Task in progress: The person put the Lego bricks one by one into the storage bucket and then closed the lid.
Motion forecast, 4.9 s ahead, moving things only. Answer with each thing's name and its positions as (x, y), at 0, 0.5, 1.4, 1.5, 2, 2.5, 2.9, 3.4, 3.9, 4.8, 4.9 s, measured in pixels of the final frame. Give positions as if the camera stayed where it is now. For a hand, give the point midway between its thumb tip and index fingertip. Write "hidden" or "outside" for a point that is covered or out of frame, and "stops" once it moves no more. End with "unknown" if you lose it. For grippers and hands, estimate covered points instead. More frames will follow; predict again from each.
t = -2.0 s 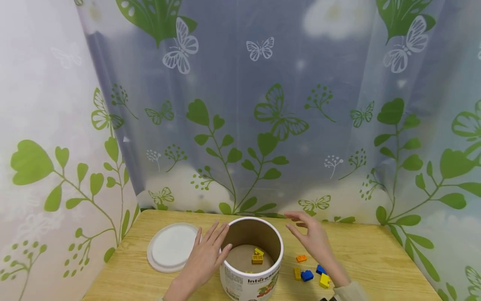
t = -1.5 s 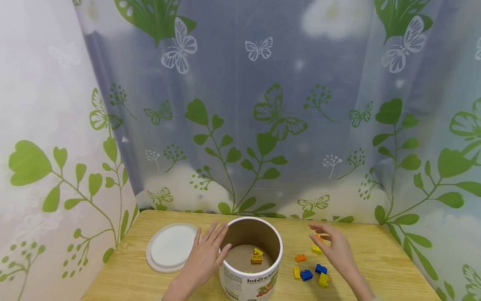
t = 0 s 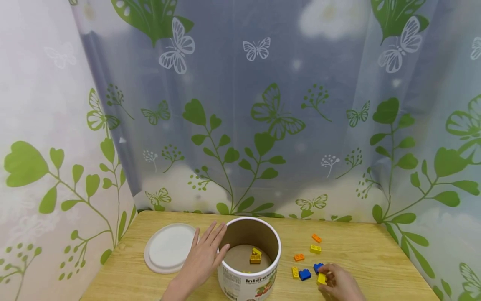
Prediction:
yellow square Lego brick: (322, 278) (321, 268) (309, 241) (303, 238) (280, 225) (254, 226) (247, 231) (236, 256) stops
right hand: (314, 273) (314, 262) (302, 237) (298, 233) (277, 222) (252, 223) (245, 227) (247, 223) (274, 215) (304, 235) (305, 238)

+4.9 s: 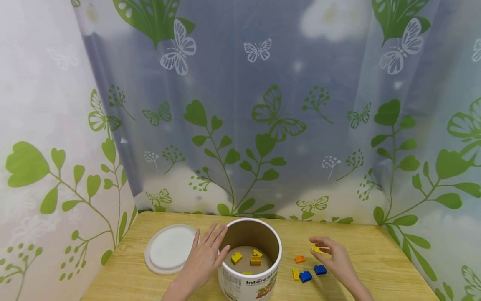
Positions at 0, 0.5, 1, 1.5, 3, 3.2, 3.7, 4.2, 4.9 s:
blue Lego brick: (320, 270) (320, 270) (320, 269) (321, 264) (292, 225) (282, 222) (257, 226) (252, 234) (247, 250)
right hand: (306, 240) (309, 254) (309, 265) (311, 259) (285, 222) (275, 219) (252, 222) (247, 229) (252, 222)

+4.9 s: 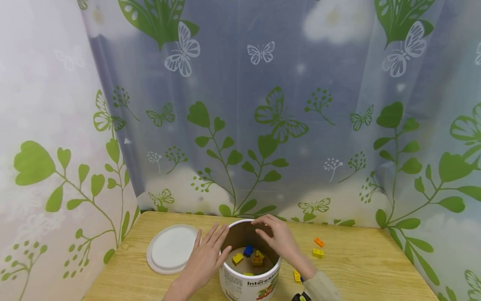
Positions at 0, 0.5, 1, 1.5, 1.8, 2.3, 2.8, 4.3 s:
blue Lego brick: (306, 278) (306, 278) (306, 278) (306, 278) (307, 277) (306, 279) (311, 258) (268, 226)
right hand: (254, 223) (275, 219) (290, 234) (297, 258) (299, 272) (299, 274) (304, 253) (263, 222)

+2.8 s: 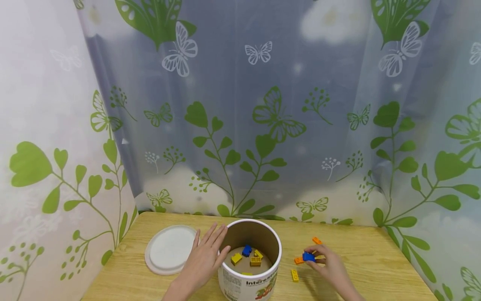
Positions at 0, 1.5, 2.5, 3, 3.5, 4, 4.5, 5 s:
blue Lego brick: (309, 257) (266, 225) (248, 250) (237, 270) stops
right hand: (302, 252) (262, 222) (245, 234) (258, 223) (280, 225) (284, 246) (287, 268) (288, 268)

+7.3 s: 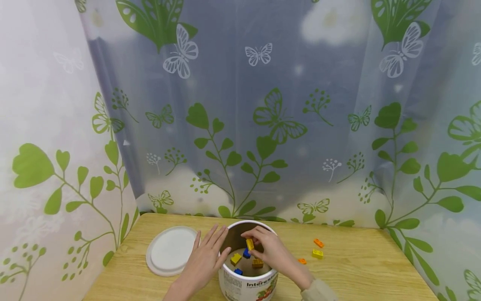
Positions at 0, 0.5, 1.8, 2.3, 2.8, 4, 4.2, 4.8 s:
narrow yellow Lego brick: (250, 244) (248, 268) stops
orange Lego brick: (303, 261) (303, 261) (303, 261) (301, 263) (303, 252) (277, 229) (266, 230) (252, 241)
right hand: (245, 239) (254, 227) (293, 252) (294, 259) (296, 248) (272, 226) (261, 228) (250, 235)

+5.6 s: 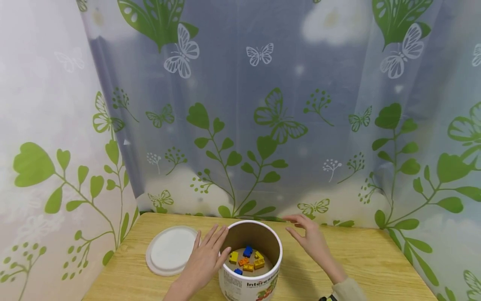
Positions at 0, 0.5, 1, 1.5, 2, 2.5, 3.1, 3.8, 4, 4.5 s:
bright yellow Lego brick: (317, 253) (317, 253) (316, 251) (316, 250) (314, 241) (307, 232) (280, 224) (258, 237) (258, 238) (244, 261)
right hand: (283, 220) (305, 231) (311, 246) (310, 246) (308, 236) (301, 228) (275, 221) (255, 233) (254, 233) (267, 220)

